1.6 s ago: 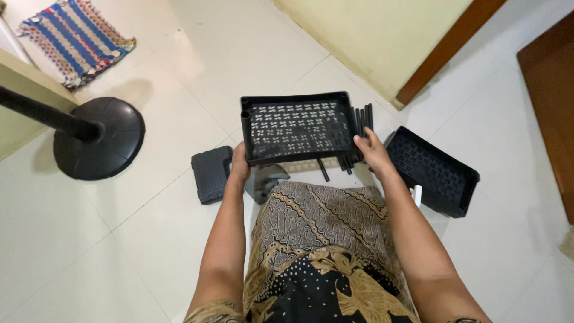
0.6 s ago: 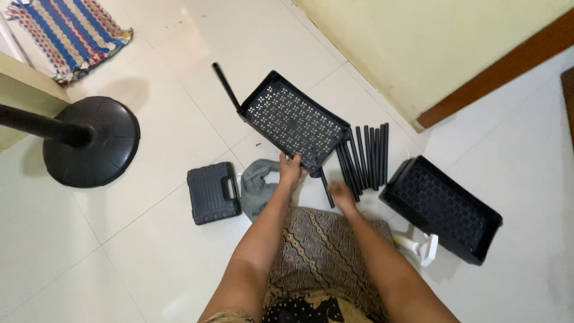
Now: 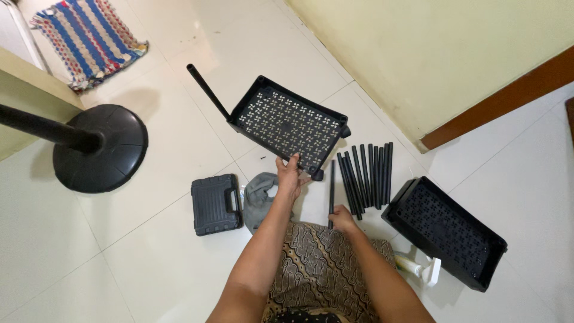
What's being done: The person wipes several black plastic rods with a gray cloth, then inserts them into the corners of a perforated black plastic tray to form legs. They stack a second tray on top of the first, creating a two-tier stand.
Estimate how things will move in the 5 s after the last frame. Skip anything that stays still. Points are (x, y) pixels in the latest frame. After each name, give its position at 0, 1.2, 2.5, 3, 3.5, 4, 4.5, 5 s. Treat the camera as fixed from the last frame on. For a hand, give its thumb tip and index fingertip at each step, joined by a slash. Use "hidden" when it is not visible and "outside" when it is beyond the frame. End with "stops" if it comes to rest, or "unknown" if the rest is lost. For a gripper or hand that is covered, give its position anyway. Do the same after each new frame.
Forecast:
black perforated tray with wheels: (288, 127) (304, 168) (331, 186) (350, 183) (314, 160) (303, 150) (299, 141) (302, 144)
black plastic rod: (332, 193) (405, 191) (386, 218) (370, 223) (333, 195) (313, 187) stops
left hand: (297, 156)/(286, 153) (315, 210)/(296, 197) (332, 211)/(319, 201) (328, 208)/(324, 206) (309, 186)/(299, 180) (298, 172)/(286, 168) (304, 193)/(304, 177) (309, 192)/(305, 186)
right hand: (325, 215)/(328, 211) (347, 230)/(355, 221) (368, 234)/(366, 248) (353, 255)/(366, 262) (321, 209)/(323, 208) (305, 193)/(306, 188) (303, 185)/(304, 181) (298, 184)/(302, 193)

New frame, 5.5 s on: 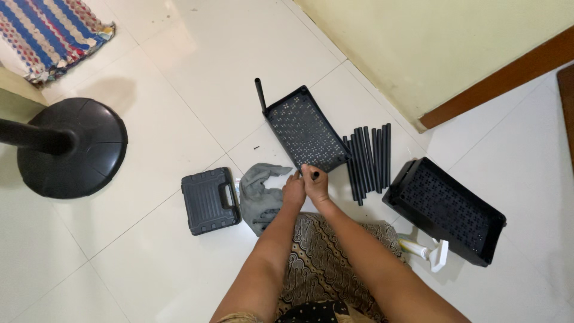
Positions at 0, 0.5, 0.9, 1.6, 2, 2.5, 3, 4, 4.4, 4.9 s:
black perforated tray with wheels: (306, 132) (307, 147) (307, 137) (333, 174) (340, 184) (341, 168) (324, 164) (316, 162) (316, 157) (314, 153)
black plastic rod: (313, 176) (327, 158) (375, 161) (439, 242) (414, 208) (395, 223) (377, 200) (294, 175) (278, 169) (284, 176)
left hand: (305, 183)/(305, 177) (309, 169)/(307, 170) (322, 171)/(323, 172) (343, 210)/(340, 200) (344, 211)/(346, 200) (332, 202)/(335, 198) (322, 199)/(326, 193) (285, 182)/(292, 184) (283, 193)/(274, 178) (291, 181)/(278, 172)
right hand: (304, 166)/(308, 179) (318, 141)/(324, 157) (346, 170)/(344, 183) (427, 250)/(408, 257) (396, 215)/(388, 216) (378, 237)/(379, 246) (352, 207)/(353, 229) (349, 200)/(348, 186) (338, 189)/(343, 175) (332, 187)/(337, 174)

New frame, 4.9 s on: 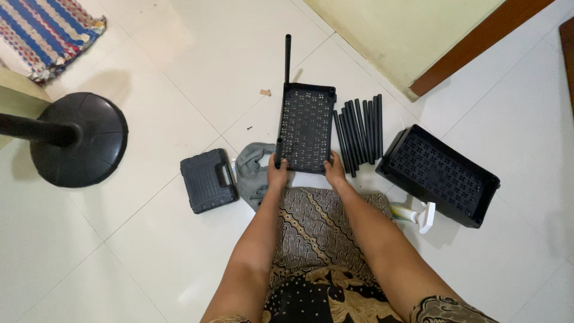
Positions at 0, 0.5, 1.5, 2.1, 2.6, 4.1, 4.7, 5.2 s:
black perforated tray with wheels: (306, 128) (301, 126) (298, 121) (306, 95) (333, 109) (337, 141) (320, 126) (320, 123)
black plastic rod: (278, 153) (266, 159) (256, 150) (238, 108) (266, 92) (283, 96) (284, 99) (262, 94)
black plastic rod: (340, 142) (338, 131) (343, 134) (390, 133) (427, 150) (377, 170) (397, 175) (387, 159)
left hand: (285, 157)/(273, 149) (275, 156)/(266, 150) (299, 157)/(300, 157) (301, 143)/(296, 137) (323, 171)/(304, 149) (324, 184)/(310, 159) (319, 179)/(302, 158) (317, 182)/(300, 159)
right hand: (325, 160)/(330, 148) (337, 154)/(341, 147) (336, 161)/(345, 157) (359, 158)/(360, 154) (366, 178)/(374, 168) (362, 191)/(369, 204) (371, 178)/(365, 191) (364, 185)/(363, 200)

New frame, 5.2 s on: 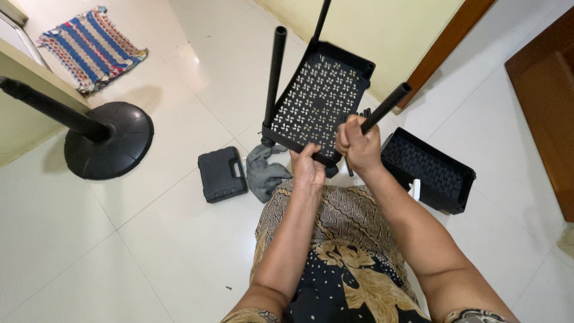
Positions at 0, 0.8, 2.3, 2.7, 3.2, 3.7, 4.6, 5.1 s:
black perforated tray with wheels: (319, 103) (318, 114) (302, 141) (306, 140) (299, 137) (300, 136) (295, 137) (294, 138)
black plastic rod: (274, 77) (278, 82) (253, 133) (259, 119) (256, 134) stops
black plastic rod: (372, 118) (360, 122) (336, 82) (341, 88) (335, 89) (336, 94) stops
black plastic rod: hidden hidden hidden hidden (341, 132) (342, 142) (377, 138) (359, 143)
left hand: (318, 149)/(304, 134) (314, 150)/(300, 136) (249, 147)/(259, 150) (257, 139)/(264, 146) (251, 148)/(264, 157) (273, 155)/(277, 159) (318, 152)/(320, 156) (319, 154)/(321, 156)
right hand: (354, 121)/(355, 143) (350, 115)/(349, 136) (345, 141)/(347, 139) (344, 143)/(346, 143) (330, 144)/(335, 139) (343, 164)/(347, 157) (345, 147)/(350, 143) (337, 150)/(340, 145)

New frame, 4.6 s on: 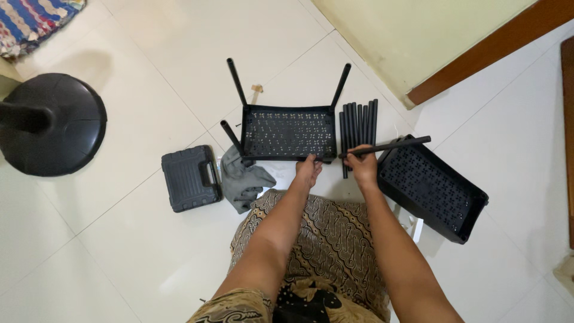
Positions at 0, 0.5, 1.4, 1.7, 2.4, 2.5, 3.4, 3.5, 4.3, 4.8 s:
black plastic rod: (386, 147) (364, 149) (344, 155) (345, 155) (342, 154) stops
left hand: (315, 152)/(317, 154) (315, 153)/(318, 154) (325, 158)/(330, 156) (323, 157)/(330, 155) (326, 167)/(329, 154) (323, 162)/(328, 155) (320, 159)/(326, 158) (320, 159)/(326, 157) (326, 167)/(325, 165) (382, 168)/(377, 161)
right hand: (347, 154)/(353, 149) (337, 155)/(341, 150) (333, 158)/(335, 154) (333, 158)/(337, 155) (338, 158)/(335, 149) (339, 158)/(337, 150) (334, 136)/(335, 149) (338, 135)/(336, 148) (383, 180)/(387, 167) (460, 223)/(472, 223)

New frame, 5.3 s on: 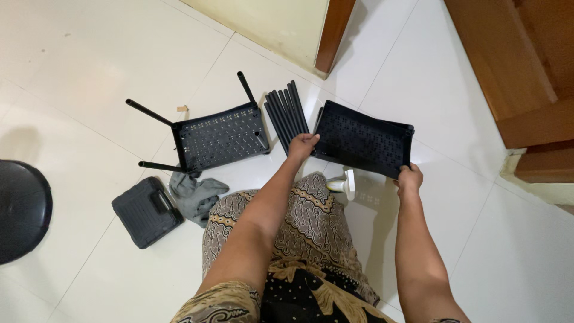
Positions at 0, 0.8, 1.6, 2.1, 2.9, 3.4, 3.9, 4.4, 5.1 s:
black perforated tray: (363, 138) (342, 126) (193, 116) (203, 113) (205, 116) (202, 114) (198, 112) (198, 111) (203, 112)
left hand: (320, 134)/(315, 136) (274, 155)/(273, 143) (139, 160)/(145, 158) (151, 154)/(157, 154) (156, 157)/(161, 156) (156, 166)/(157, 166) (244, 122)/(255, 124) (242, 124)/(254, 126) (170, 173)/(179, 173)
right hand: (402, 164)/(403, 160) (397, 154)/(403, 138) (257, 130)/(258, 107) (263, 126)/(265, 105) (265, 124)/(265, 108) (264, 125)/(266, 110) (266, 125)/(265, 111) (261, 135)/(262, 131) (264, 121)/(267, 115)

